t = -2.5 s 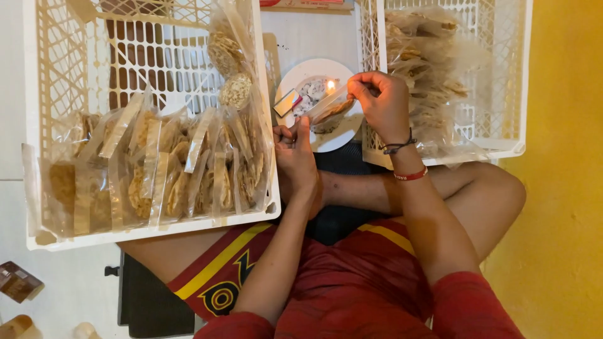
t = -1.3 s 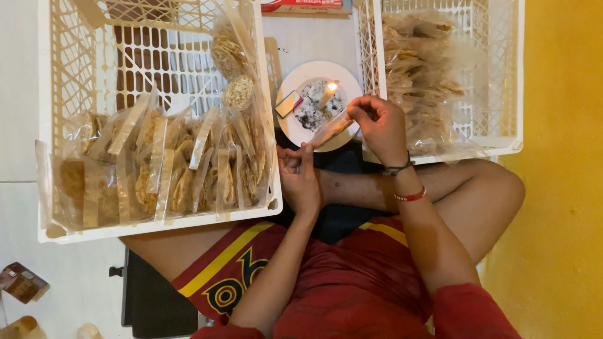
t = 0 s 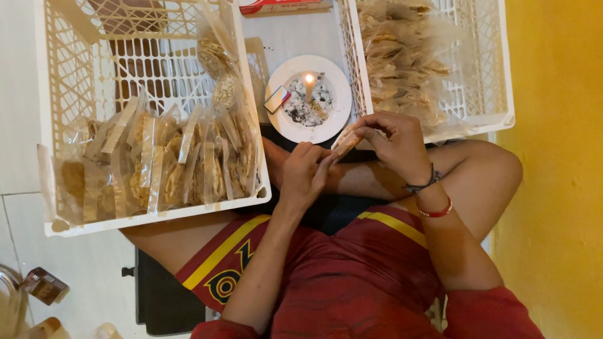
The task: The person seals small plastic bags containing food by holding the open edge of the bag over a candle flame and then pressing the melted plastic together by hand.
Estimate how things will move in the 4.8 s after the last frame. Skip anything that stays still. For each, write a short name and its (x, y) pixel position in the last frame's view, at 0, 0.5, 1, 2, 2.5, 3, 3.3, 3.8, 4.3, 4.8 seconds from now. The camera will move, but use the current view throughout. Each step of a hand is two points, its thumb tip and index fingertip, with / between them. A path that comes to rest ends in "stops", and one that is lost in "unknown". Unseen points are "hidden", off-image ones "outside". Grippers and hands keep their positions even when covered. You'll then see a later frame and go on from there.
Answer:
small clear plastic bag of brown crackers: (345, 145) (346, 141) (336, 148) (323, 125) (319, 108) (327, 101) (323, 102) (311, 103) (299, 112) (296, 113)
left hand: (336, 155)/(332, 156) (340, 143)/(350, 140) (329, 137)/(341, 136) (305, 118)/(306, 115) (294, 100)/(299, 98) (301, 91)/(304, 87) (297, 92)/(300, 91) (283, 97)/(285, 92) (268, 106)/(270, 102) (264, 114)/(268, 111)
right hand: (356, 128)/(356, 127) (353, 126)/(352, 124) (336, 133)/(335, 133) (337, 100)/(335, 105) (335, 81)/(332, 84) (346, 70)/(342, 76) (344, 71)/(341, 77) (325, 73)/(323, 79) (309, 84)/(313, 88) (307, 88)/(307, 91)

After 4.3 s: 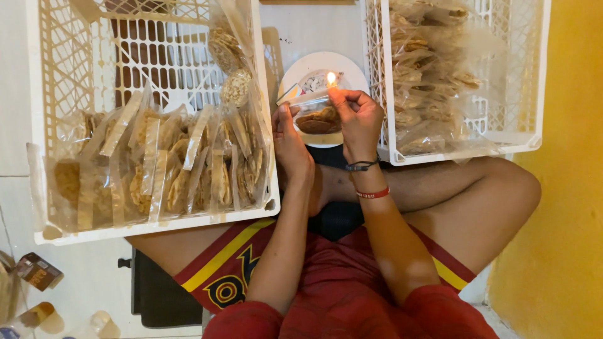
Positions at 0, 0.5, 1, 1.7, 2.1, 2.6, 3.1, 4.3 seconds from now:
small clear plastic bag of brown crackers: (317, 117) (314, 118) (320, 114) (318, 115) (324, 113) (339, 107) (333, 109) (333, 114)
left hand: (284, 107)/(285, 102) (279, 116)/(283, 113) (288, 111)/(289, 107) (282, 114)/(283, 113) (290, 112)/(291, 110) (307, 101)/(309, 100) (299, 104)/(301, 101) (301, 111)/(301, 106)
right hand: (332, 88)/(336, 93) (329, 93)/(329, 95) (340, 88)/(340, 91) (332, 90)/(331, 93) (341, 86)/(339, 90) (361, 79)/(361, 82) (354, 81)/(353, 84) (353, 84)/(352, 86)

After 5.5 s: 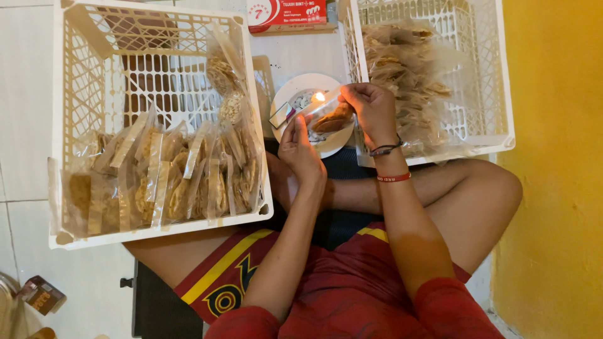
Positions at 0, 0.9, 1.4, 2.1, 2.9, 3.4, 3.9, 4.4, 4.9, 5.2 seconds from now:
small clear plastic bag of brown crackers: (331, 116) (315, 122) (312, 151) (326, 168) (328, 163) (319, 147) (316, 129) (323, 125) (330, 123) (314, 125)
left hand: (300, 117)/(299, 113) (283, 127)/(283, 123) (284, 154)/(284, 150) (304, 165)/(306, 159) (316, 159)/(318, 155) (293, 128)/(293, 125) (287, 113)/(287, 111) (295, 110)/(293, 109) (303, 108)/(302, 106) (285, 110)/(285, 110)
right hand: (342, 87)/(342, 89) (324, 97)/(325, 97) (331, 140)/(331, 124) (341, 162)/(345, 160) (329, 160)/(332, 157) (336, 127)/(333, 127) (333, 107)/(332, 111) (340, 103)/(339, 106) (349, 101)/(348, 104) (331, 101)/(331, 105)

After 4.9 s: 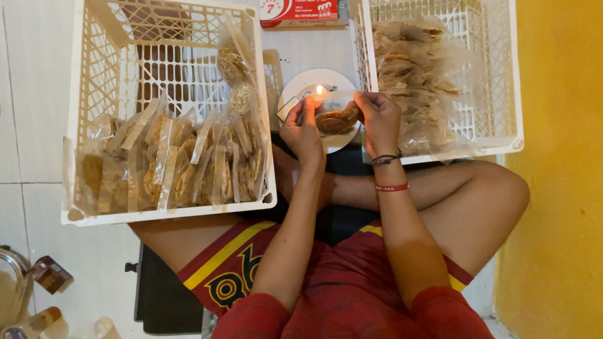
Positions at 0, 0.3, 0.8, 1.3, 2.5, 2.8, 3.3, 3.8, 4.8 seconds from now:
small clear plastic bag of brown crackers: (336, 115) (321, 116) (339, 115) (317, 118) (339, 172) (341, 169) (338, 163) (324, 142) (328, 120)
left hand: (310, 99)/(310, 98) (292, 101)/(292, 101) (313, 98)/(312, 98) (292, 107)/(291, 106) (330, 164)/(328, 160) (332, 160)/(330, 157) (317, 149)/(316, 146) (293, 133)/(293, 130) (299, 122)/(299, 121)
right hand: (357, 94)/(356, 97) (339, 94)/(338, 98) (361, 93)/(361, 95) (339, 102)/(337, 104) (343, 167)/(342, 165) (348, 163)/(346, 160) (359, 166)/(361, 158) (338, 125)/(336, 121) (337, 84)/(333, 93)

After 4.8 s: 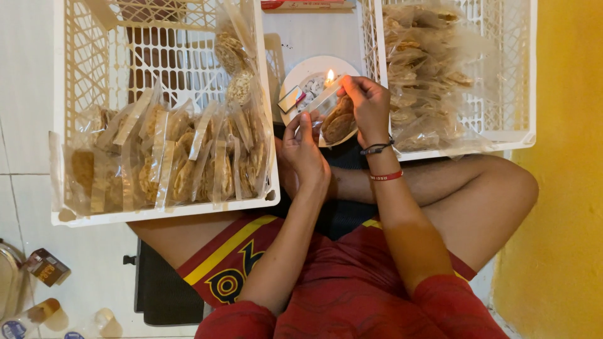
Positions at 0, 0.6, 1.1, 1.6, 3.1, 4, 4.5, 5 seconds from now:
small clear plastic bag of brown crackers: (335, 115) (328, 125) (334, 119) (343, 110) (341, 111) (334, 146) (342, 159) (330, 142)
left hand: (304, 116)/(304, 115) (298, 135)/(300, 135) (305, 129)/(305, 127) (313, 115)/(313, 114) (309, 118)/(309, 117) (305, 150)/(304, 148) (321, 160)/(320, 156) (304, 136)/(304, 134)
right hand: (346, 76)/(341, 86) (329, 89)/(327, 97) (338, 84)/(335, 93) (351, 71)/(348, 82) (344, 72)/(343, 83) (344, 119)/(341, 123) (351, 136)/(353, 145) (345, 121)/(343, 124)

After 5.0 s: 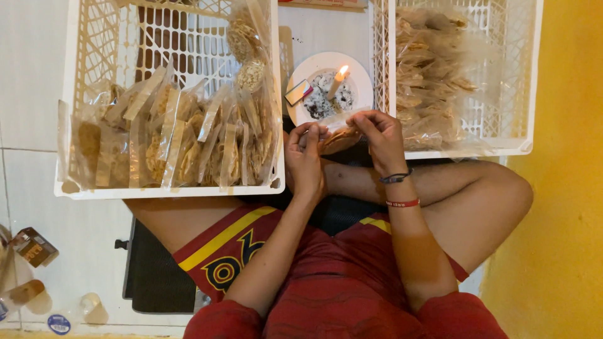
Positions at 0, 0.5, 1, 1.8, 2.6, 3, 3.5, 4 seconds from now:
small clear plastic bag of brown crackers: (339, 135) (344, 106) (347, 101) (343, 149) (360, 173) (344, 186) (303, 188) (200, 48)
left hand: (314, 127)/(313, 125) (316, 100)/(316, 98) (320, 91)/(320, 89) (320, 142)/(319, 139) (348, 165)/(352, 162) (337, 184)/(339, 176) (328, 227)/(280, 145) (221, 82)/(192, 22)
right hand: (355, 114)/(353, 117) (361, 80)/(357, 86) (366, 71)/(361, 77) (358, 140)/(359, 140) (360, 171)/(377, 175) (342, 193)/(358, 193) (291, 164)/(308, 177) (227, 119)/(217, 94)

